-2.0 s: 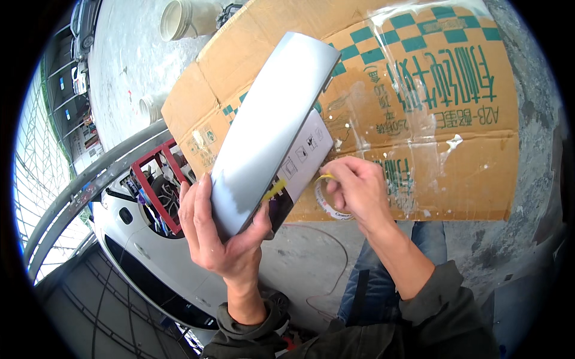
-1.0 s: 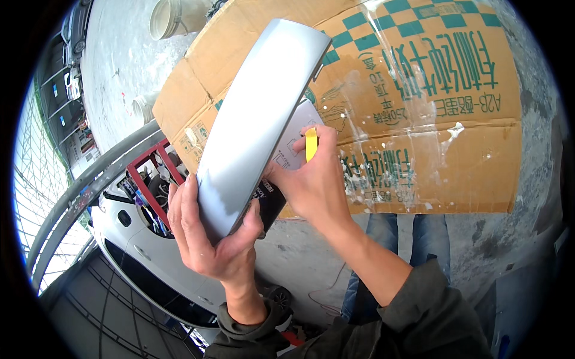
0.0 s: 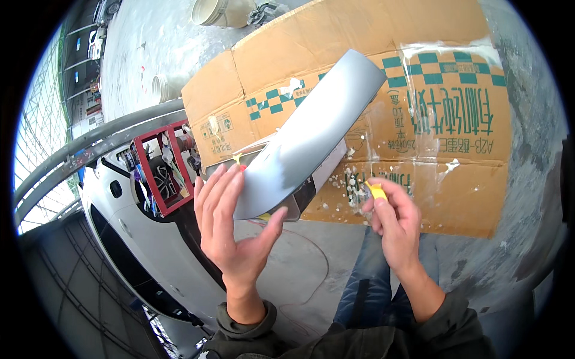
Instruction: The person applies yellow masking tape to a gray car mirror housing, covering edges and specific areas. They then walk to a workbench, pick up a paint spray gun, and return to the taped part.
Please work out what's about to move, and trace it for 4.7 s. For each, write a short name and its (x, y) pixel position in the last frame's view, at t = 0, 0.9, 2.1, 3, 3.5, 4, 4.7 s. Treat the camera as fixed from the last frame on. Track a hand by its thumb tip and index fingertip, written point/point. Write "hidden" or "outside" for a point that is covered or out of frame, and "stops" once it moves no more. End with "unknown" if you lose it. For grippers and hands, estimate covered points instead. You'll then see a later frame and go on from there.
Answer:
roll of yellow masking tape: (375, 197) (364, 277) (314, 288) (336, 289) (339, 295) (334, 289) (340, 293)
strip of yellow masking tape: hidden hidden (210, 118) (265, 132) (273, 133) (269, 126) (280, 133)
left hand: (276, 209)/(245, 179) (326, 294)/(316, 301) (333, 286)/(345, 248) (343, 273)/(383, 257) (347, 275)/(385, 263) (343, 271)/(379, 257) (353, 265)/(389, 257)
right hand: (375, 203)/(371, 186) (401, 245)/(394, 241) (250, 109)/(260, 103) (281, 148)/(299, 145) (285, 153)/(299, 145) (273, 141)/(299, 146) (285, 153)/(301, 152)

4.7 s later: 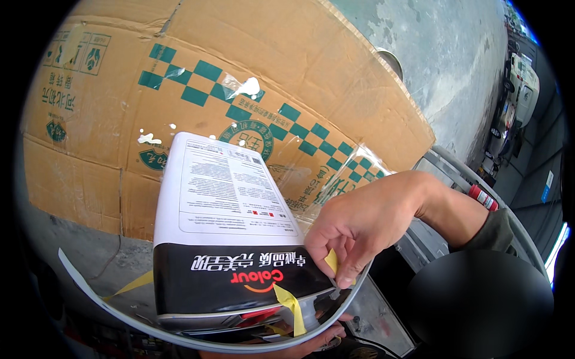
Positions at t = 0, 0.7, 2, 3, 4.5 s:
roll of yellow masking tape: (329, 344) (328, 342) hidden (321, 355) (235, 324)
strip of yellow masking tape: (333, 263) (334, 274) (329, 275) (363, 200) (363, 200)
left hand: (335, 329)/(344, 317) (333, 327)/(342, 317) (319, 336)/(332, 330) (335, 348)/(339, 343) (217, 329)/(210, 325)
right hand: (343, 289)/(338, 279) (343, 283)/(325, 274) (314, 271)/(294, 240) (415, 354)/(422, 309) (247, 328)/(244, 327)

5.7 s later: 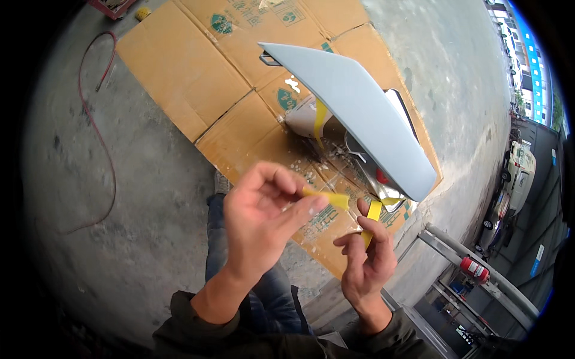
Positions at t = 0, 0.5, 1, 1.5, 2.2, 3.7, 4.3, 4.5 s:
roll of yellow masking tape: (370, 224) (371, 224) (366, 217) (367, 216) (370, 217) (372, 219) (367, 216) (365, 242)
strip of yellow masking tape: (327, 197) (344, 163) (342, 156) (337, 147) (343, 150) (348, 153) hidden hidden
left hand: (321, 200)/(291, 187) (344, 168)/(319, 145) (348, 159)/(324, 139) (350, 160)/(324, 129) (337, 150)/(317, 130) (350, 162)/(336, 124) (327, 140)/(316, 127) (325, 116)/(317, 133)
right hand: (353, 234)/(359, 220) (340, 236)/(360, 214) (330, 228)/(355, 200) (331, 226)/(349, 204) (339, 227)/(352, 208) (338, 225)/(352, 214) (334, 227)/(349, 214) (330, 254)/(344, 245)

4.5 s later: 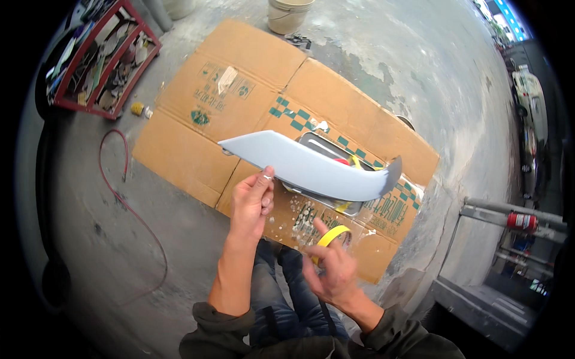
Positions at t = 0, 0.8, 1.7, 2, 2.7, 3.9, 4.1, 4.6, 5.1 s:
roll of yellow masking tape: (332, 244) (363, 259) (372, 244) (372, 244) hidden hidden hidden hidden hidden
left hand: (270, 171)/(271, 183) (230, 186)/(237, 191) (208, 292)/(209, 281) (197, 282)/(198, 273) (213, 337)/(215, 334) outside outside outside outside
right hand: (309, 258)/(312, 249) (354, 260)/(351, 252) (345, 304)/(349, 297) (264, 347)/(266, 344) (142, 347)/(143, 346) outside outside outside outside

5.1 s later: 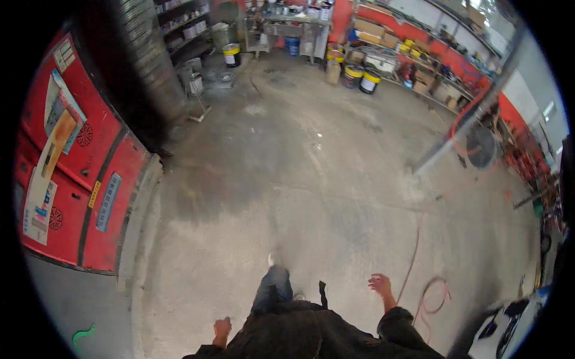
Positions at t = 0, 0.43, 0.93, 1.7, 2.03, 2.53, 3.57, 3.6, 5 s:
white paper paint strainer: hidden hidden outside outside outside outside (297, 6) stops
round gray cup lid: hidden hidden hidden (285, 9) (285, 9) (285, 9) (285, 9) (285, 9) outside
left hand: (230, 322)/(229, 324) (231, 196)/(231, 195) (243, 121)/(242, 125) (253, 30)/(253, 33) (262, 37)/(261, 40) (253, 30)/(253, 32) (251, 30)/(251, 31) (251, 30)/(251, 31) (264, 15)/(262, 15)
right hand: (373, 279)/(371, 276) (361, 204)/(360, 203) (339, 106)/(340, 109) (305, 33)/(306, 35) (287, 8)/(287, 10) outside (296, 9)/(298, 7) (294, 9)/(297, 7) (269, 0)/outside

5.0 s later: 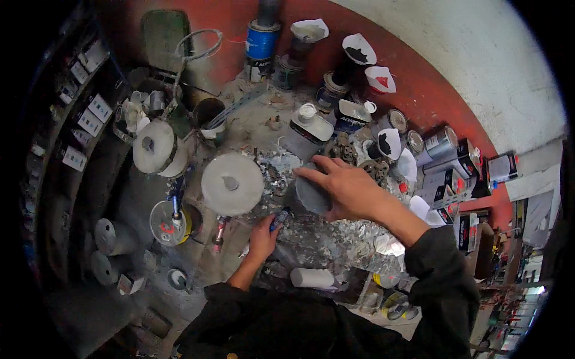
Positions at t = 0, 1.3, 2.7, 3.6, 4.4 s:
blue paint spray gun with cup: (286, 214) (291, 211) (344, 299) outside outside
round gray cup lid: (312, 189) hidden (416, 317) outside hidden
left hand: (278, 228)/(273, 216) (286, 218)/(278, 217) (312, 295)/(308, 287) outside outside
right hand: (330, 211)/(302, 172) (342, 187)/(309, 189) (397, 337)/(429, 300) outside unknown

